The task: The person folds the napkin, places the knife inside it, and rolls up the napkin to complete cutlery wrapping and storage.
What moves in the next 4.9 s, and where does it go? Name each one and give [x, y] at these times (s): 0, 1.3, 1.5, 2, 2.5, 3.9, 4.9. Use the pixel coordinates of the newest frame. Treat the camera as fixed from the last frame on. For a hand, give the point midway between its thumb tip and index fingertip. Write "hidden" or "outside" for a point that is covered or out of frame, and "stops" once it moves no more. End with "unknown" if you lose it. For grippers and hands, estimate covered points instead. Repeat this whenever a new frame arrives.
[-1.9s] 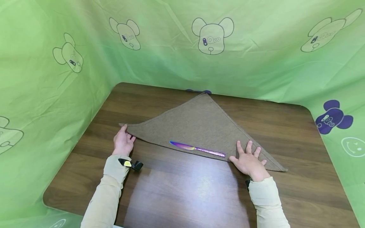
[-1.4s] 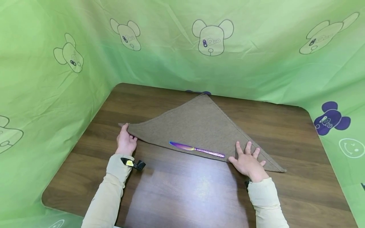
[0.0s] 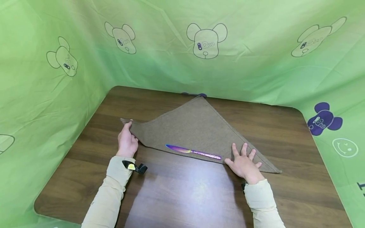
left hand: [134, 121] [141, 122] [143, 121] [148, 120] [152, 118] [165, 116] [174, 121]

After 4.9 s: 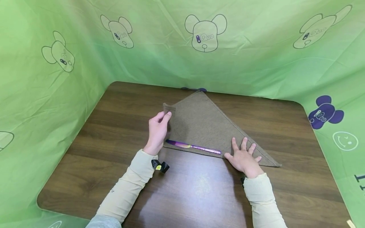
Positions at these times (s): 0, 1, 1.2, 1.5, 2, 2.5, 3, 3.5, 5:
left hand: [173, 117] [179, 121] [185, 117] [189, 119] [198, 125] [205, 130] [210, 136] [212, 143] [215, 156]

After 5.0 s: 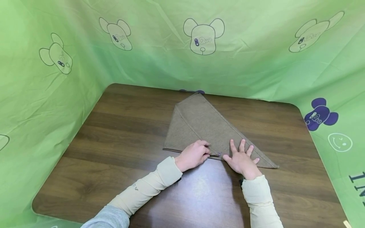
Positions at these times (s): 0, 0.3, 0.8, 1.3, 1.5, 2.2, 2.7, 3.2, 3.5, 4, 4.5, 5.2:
left hand: [213, 157] [213, 161] [213, 162] [199, 157] [190, 157] [189, 161] [189, 159] [182, 153] [183, 155] stops

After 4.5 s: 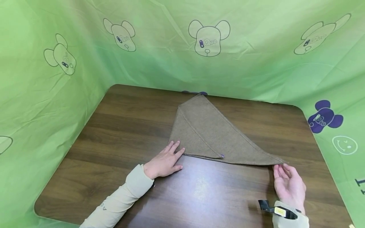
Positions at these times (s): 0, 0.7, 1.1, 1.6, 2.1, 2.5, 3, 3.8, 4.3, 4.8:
right hand: [290, 163] [282, 157] [286, 158] [281, 156] unknown

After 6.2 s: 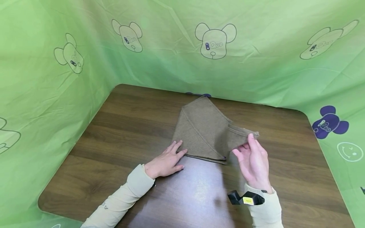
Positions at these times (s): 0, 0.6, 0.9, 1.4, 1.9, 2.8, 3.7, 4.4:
right hand: [252, 137] [237, 132] [231, 131] [226, 133] [222, 133] [213, 139] [210, 144] [199, 140]

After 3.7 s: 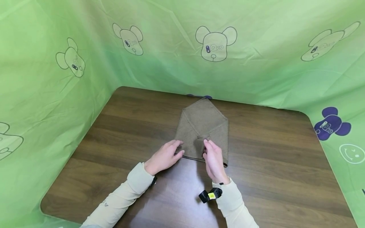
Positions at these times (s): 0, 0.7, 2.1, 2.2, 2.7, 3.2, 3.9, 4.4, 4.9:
left hand: [187, 148] [189, 144] [180, 150] [180, 150] [187, 155] [187, 157] [181, 158] [181, 156] [178, 154]
right hand: [211, 147] [200, 142] [222, 158] [222, 159] [220, 161] [222, 162] [222, 163] [224, 164] [225, 162]

